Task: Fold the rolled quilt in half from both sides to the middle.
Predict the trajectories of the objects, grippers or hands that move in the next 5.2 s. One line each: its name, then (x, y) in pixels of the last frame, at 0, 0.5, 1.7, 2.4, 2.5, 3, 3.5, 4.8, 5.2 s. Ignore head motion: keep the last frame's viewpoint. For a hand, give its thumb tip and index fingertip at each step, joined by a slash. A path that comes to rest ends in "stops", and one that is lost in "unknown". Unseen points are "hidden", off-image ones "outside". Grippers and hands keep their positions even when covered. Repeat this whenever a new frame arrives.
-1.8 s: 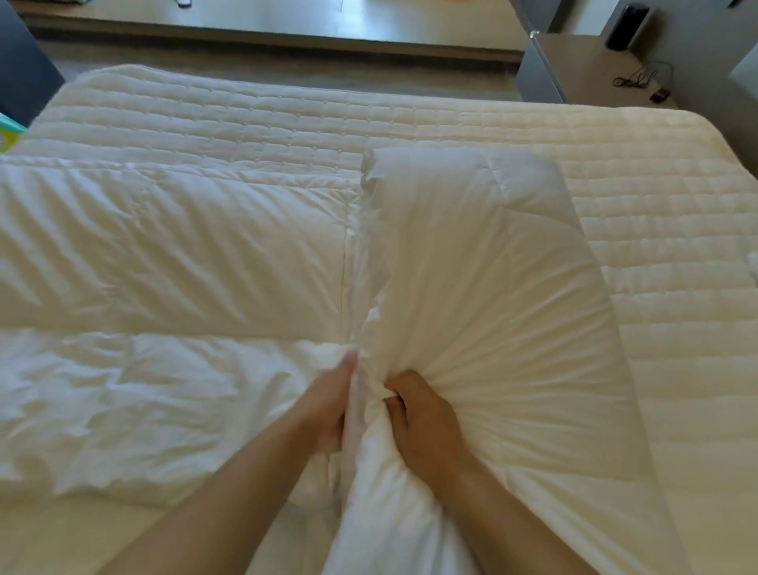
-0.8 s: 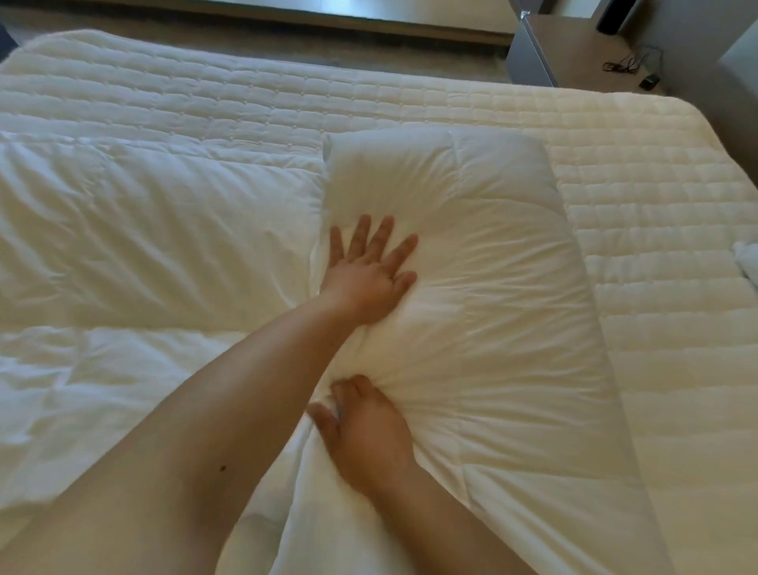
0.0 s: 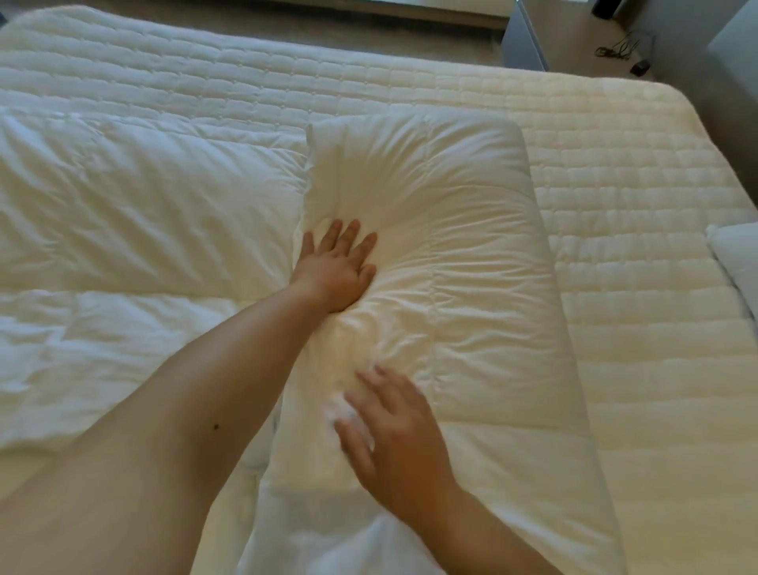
white quilt: (296, 332) (298, 337) (308, 298) (303, 291) (303, 286) (316, 293) (317, 306) (274, 345) (274, 345)
left hand: (373, 261)/(371, 229) (386, 282)/(367, 256) (383, 333)/(365, 303) (376, 317)/(361, 304) (376, 322)/(361, 296) (382, 319)/(363, 294) (382, 322)/(363, 295) (298, 395)/(295, 352) (6, 387)/(7, 348)
right hand: (339, 417)/(346, 386) (441, 369)/(450, 328) (361, 168)/(367, 132) (312, 181)/(318, 156) (313, 176)/(321, 155) (434, 196)/(450, 178) (456, 250)/(471, 221) (331, 492)/(343, 458) (42, 377)/(117, 346)

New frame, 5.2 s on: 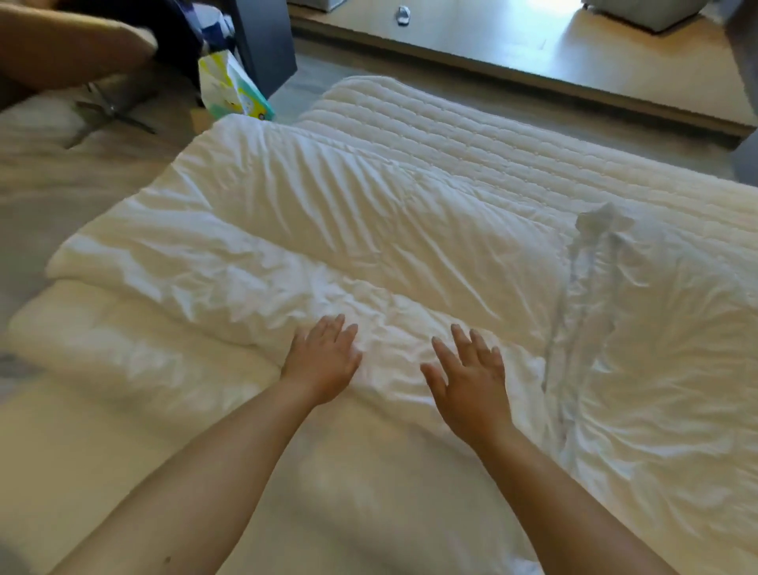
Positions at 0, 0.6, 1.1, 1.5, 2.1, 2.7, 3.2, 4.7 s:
white quilt: (403, 356) (299, 300) (294, 277) (294, 278) (312, 278) (434, 327) (492, 361) (480, 344)
left hand: (357, 347)/(353, 319) (106, 292)/(104, 294) (123, 241)/(100, 250) (122, 243)/(122, 267) (169, 185)/(176, 179) (342, 372)/(359, 343) (424, 401)/(439, 363) (432, 308)/(428, 280)
right hand: (426, 359)/(433, 347) (217, 349)/(239, 313) (235, 355)/(258, 329) (240, 358)/(259, 327) (236, 363)/(255, 340) (335, 212)/(406, 212) (478, 257)/(480, 249) (485, 206)/(485, 229)

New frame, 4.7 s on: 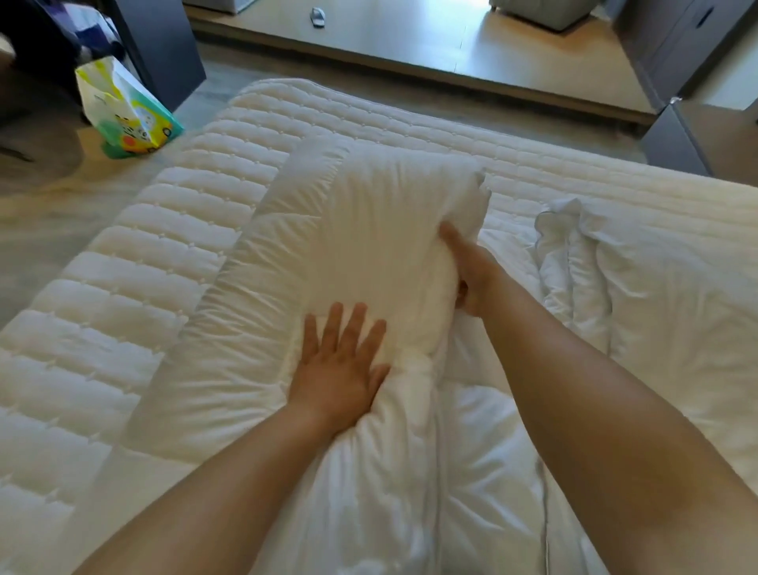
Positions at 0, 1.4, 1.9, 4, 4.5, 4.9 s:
white quilt: (450, 391) (466, 420) (491, 427) hidden (522, 407) (572, 442)
left hand: (387, 362)/(377, 322) (426, 357)/(408, 310) (484, 390)/(459, 341) unknown
right hand: (434, 225)/(436, 249) (371, 532)/(385, 470) (673, 514)/(678, 467) unknown

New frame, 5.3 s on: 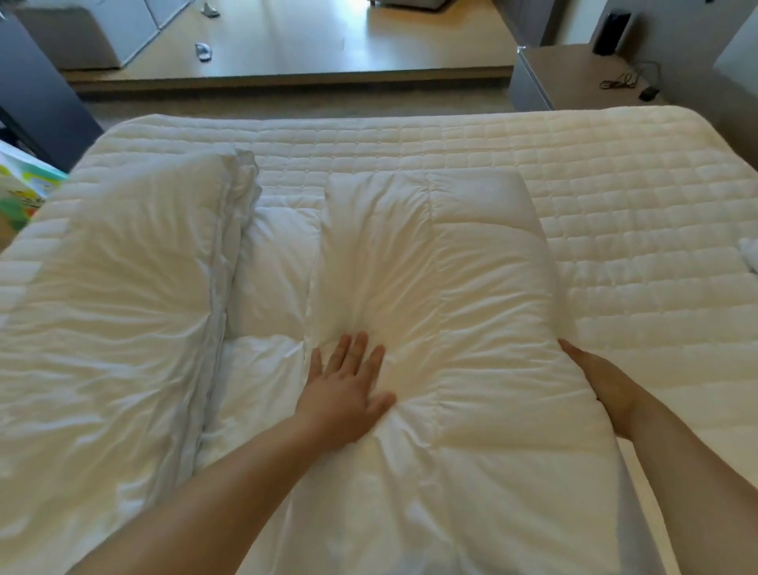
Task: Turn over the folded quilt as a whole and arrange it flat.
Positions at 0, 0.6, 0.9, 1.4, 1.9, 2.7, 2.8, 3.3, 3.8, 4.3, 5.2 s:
white quilt: (296, 368) (187, 337) (113, 317) outside (23, 297) (55, 280) (78, 286) (113, 290) (124, 293) (109, 285) (114, 296)

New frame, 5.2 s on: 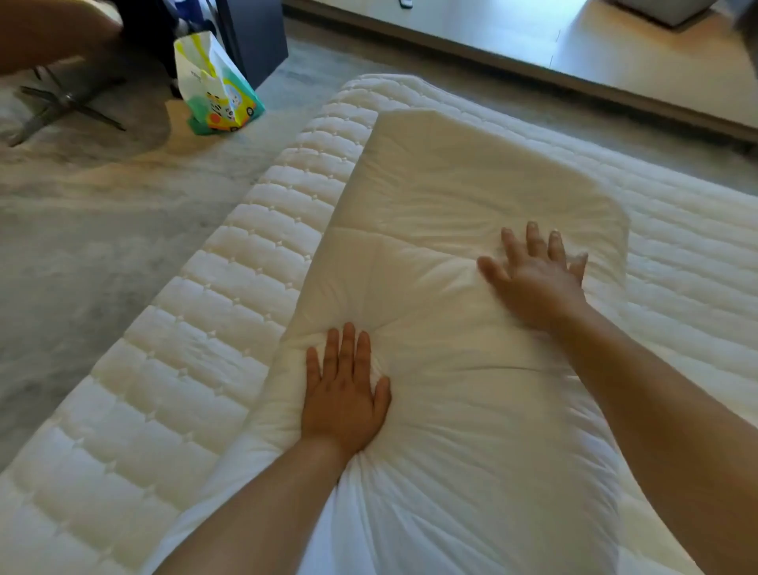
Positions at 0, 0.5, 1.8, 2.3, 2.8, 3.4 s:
white quilt: (450, 338) (451, 368) hidden hidden hidden (450, 311)
left hand: (382, 384)/(358, 342) (397, 377)/(372, 330) unknown
right hand: (483, 260)/(506, 229) (487, 343)/(511, 303) unknown

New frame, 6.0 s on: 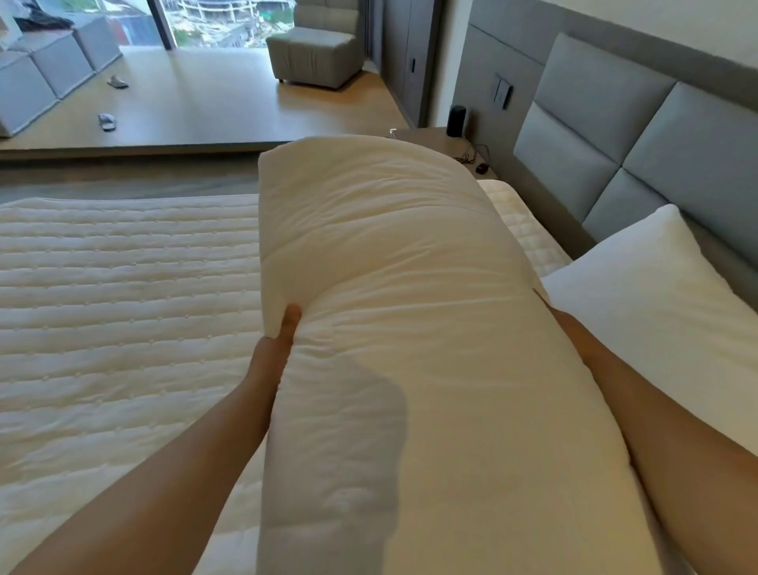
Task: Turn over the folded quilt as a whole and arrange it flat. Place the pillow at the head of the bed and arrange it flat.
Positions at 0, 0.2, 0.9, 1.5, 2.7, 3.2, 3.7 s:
white quilt: hidden (431, 349) (422, 357) (420, 362) (376, 333) stops
white pillow: (669, 320) (669, 320) (669, 320) (669, 320) (669, 320) outside outside

